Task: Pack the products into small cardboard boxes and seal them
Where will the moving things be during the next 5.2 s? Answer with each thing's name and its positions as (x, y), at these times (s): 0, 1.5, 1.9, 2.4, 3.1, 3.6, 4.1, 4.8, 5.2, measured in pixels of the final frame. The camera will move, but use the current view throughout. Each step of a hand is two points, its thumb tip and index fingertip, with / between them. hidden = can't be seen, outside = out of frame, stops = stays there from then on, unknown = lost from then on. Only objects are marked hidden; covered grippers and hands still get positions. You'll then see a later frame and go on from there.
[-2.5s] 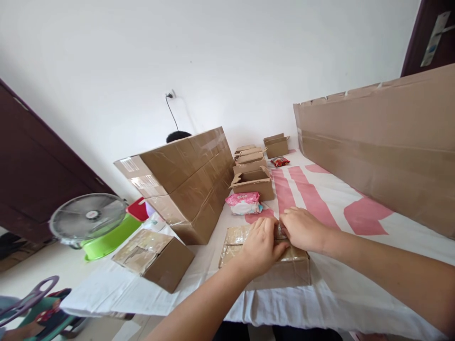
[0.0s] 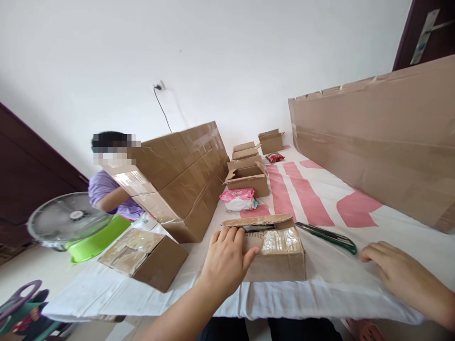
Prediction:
small brown cardboard box: (264, 248) (258, 244) (241, 214) (238, 218) (238, 218) (238, 218) (238, 218) (234, 192) (232, 185)
white and brown Meal snack packet: hidden (246, 223) (256, 179) (255, 186) (236, 179) (250, 247) (240, 226) (239, 213) (236, 202)
left hand: (256, 246)/(248, 237) (239, 264)/(243, 267) (228, 218)/(228, 219) (242, 199)/(238, 182) (231, 184)/(227, 177) (236, 248)/(234, 235) (230, 234)/(218, 225) (243, 226)/(245, 215) (239, 214)/(239, 203)
right hand: (378, 264)/(362, 263) (261, 204)/(260, 208) (271, 165)/(270, 166) (260, 171)/(259, 173) (256, 182)/(258, 177) (265, 251)/(259, 231) (256, 232)/(259, 229) (261, 233)/(260, 223) (260, 231)/(259, 230)

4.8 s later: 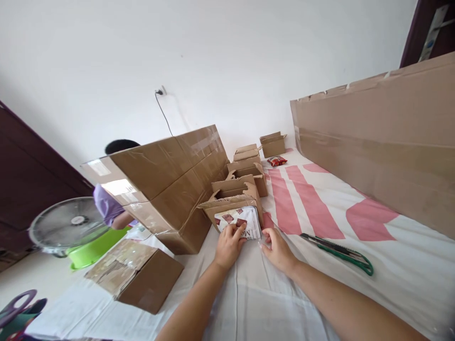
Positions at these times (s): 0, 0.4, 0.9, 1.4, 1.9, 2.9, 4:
small brown cardboard box: (233, 200) (231, 192) stops
white and brown Meal snack packet: (238, 224) (236, 210) (230, 208) stops
small taped cardboard box with torn top: (134, 274) (134, 274) (134, 274) (134, 274) (134, 274) (134, 274) (204, 274)
left hand: (243, 237)/(245, 224) (239, 223)/(240, 211) (247, 233)/(249, 228) (256, 244)/(257, 244) (252, 249)/(255, 251) (238, 313)/(243, 297) (199, 327)/(190, 301)
right hand: (263, 245)/(261, 234) (262, 244)/(261, 243) (261, 242)/(264, 248) (261, 244)/(263, 249) stops

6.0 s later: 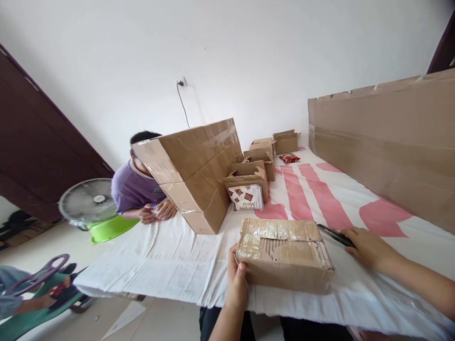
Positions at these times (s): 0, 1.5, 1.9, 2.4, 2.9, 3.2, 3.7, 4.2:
green utility knife: (340, 237) (296, 223) (297, 223) (297, 224) (293, 228) (306, 226) (370, 223) (370, 241)
right hand: (347, 245)/(338, 234) (292, 227)/(280, 228) (301, 223)/(285, 225) (293, 225)/(283, 227) (288, 229)/(277, 228) (300, 230)/(290, 231) (373, 226)/(347, 231) (369, 242)/(356, 235)

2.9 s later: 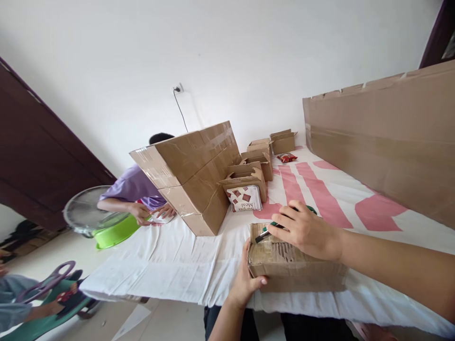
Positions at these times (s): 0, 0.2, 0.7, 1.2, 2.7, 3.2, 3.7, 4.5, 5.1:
small taped cardboard box with torn top: (296, 259) (298, 259) (295, 254) (296, 254) (294, 258) (295, 258) (296, 259) (297, 267) (295, 268)
green utility knife: (284, 225) (295, 223) (353, 218) (361, 235) hidden hidden hidden hidden hidden
left hand: (264, 280)/(252, 236) (265, 282)/(252, 237) (264, 280)/(253, 238) (266, 281)/(253, 237) (268, 282)/(254, 236) (266, 282)/(253, 236) (266, 282)/(253, 238) (266, 258)/(262, 260) (258, 259)/(264, 265)
right hand: (281, 227)/(271, 226) (292, 227)/(283, 228) (359, 221)/(336, 227) (362, 237)/(349, 231) (269, 234)/(265, 234) (275, 238)/(269, 239) (273, 234)/(273, 244) (275, 249)/(273, 260) (274, 256)/(275, 262)

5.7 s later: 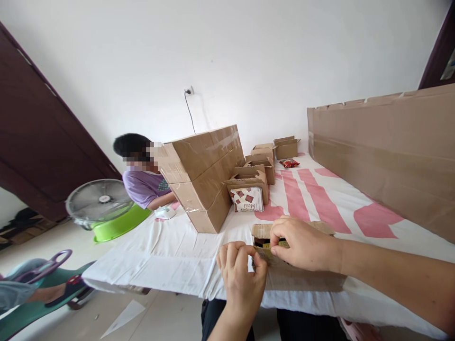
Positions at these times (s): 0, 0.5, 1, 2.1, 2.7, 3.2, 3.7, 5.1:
small taped cardboard box with torn top: (297, 260) (295, 259) (297, 258) (298, 262) (299, 262) (298, 262) (291, 257) (292, 245)
left hand: (249, 252)/(255, 256) (231, 256)/(233, 262) (241, 242)/(253, 231) (249, 243)/(257, 237) (249, 244)/(257, 238) (248, 245)/(257, 238) (239, 254)/(236, 239) (277, 257)/(276, 238)
right hand: (276, 247)/(275, 255) (280, 263)/(277, 269) (284, 311)/(281, 305) (263, 237)/(262, 236) (265, 236)/(263, 232) (264, 246)/(260, 241) (286, 250)/(286, 255) unknown

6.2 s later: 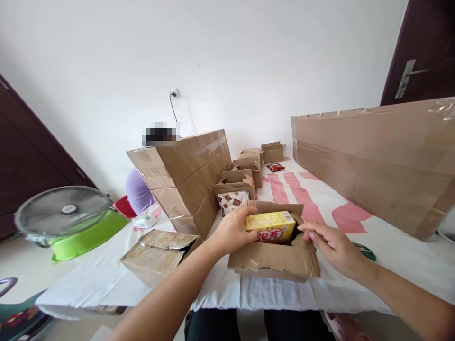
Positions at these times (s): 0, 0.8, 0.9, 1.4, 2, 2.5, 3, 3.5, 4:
small taped cardboard box with torn top: (274, 242) (267, 244) (266, 244) (240, 212) (239, 212) (239, 212) (238, 203) (237, 192) (238, 192)
yellow snack box: (270, 227) (320, 287) (329, 298) (272, 261) (249, 207) (240, 228) (239, 224) (236, 209) (236, 208)
left hand: (254, 231)/(257, 213) (270, 292)/(272, 236) (256, 274)/(265, 238) (231, 212)/(235, 204) (236, 207)/(232, 197) (247, 242)/(253, 233) (245, 244)/(246, 230) (244, 226)/(242, 217) (254, 234)/(255, 228)

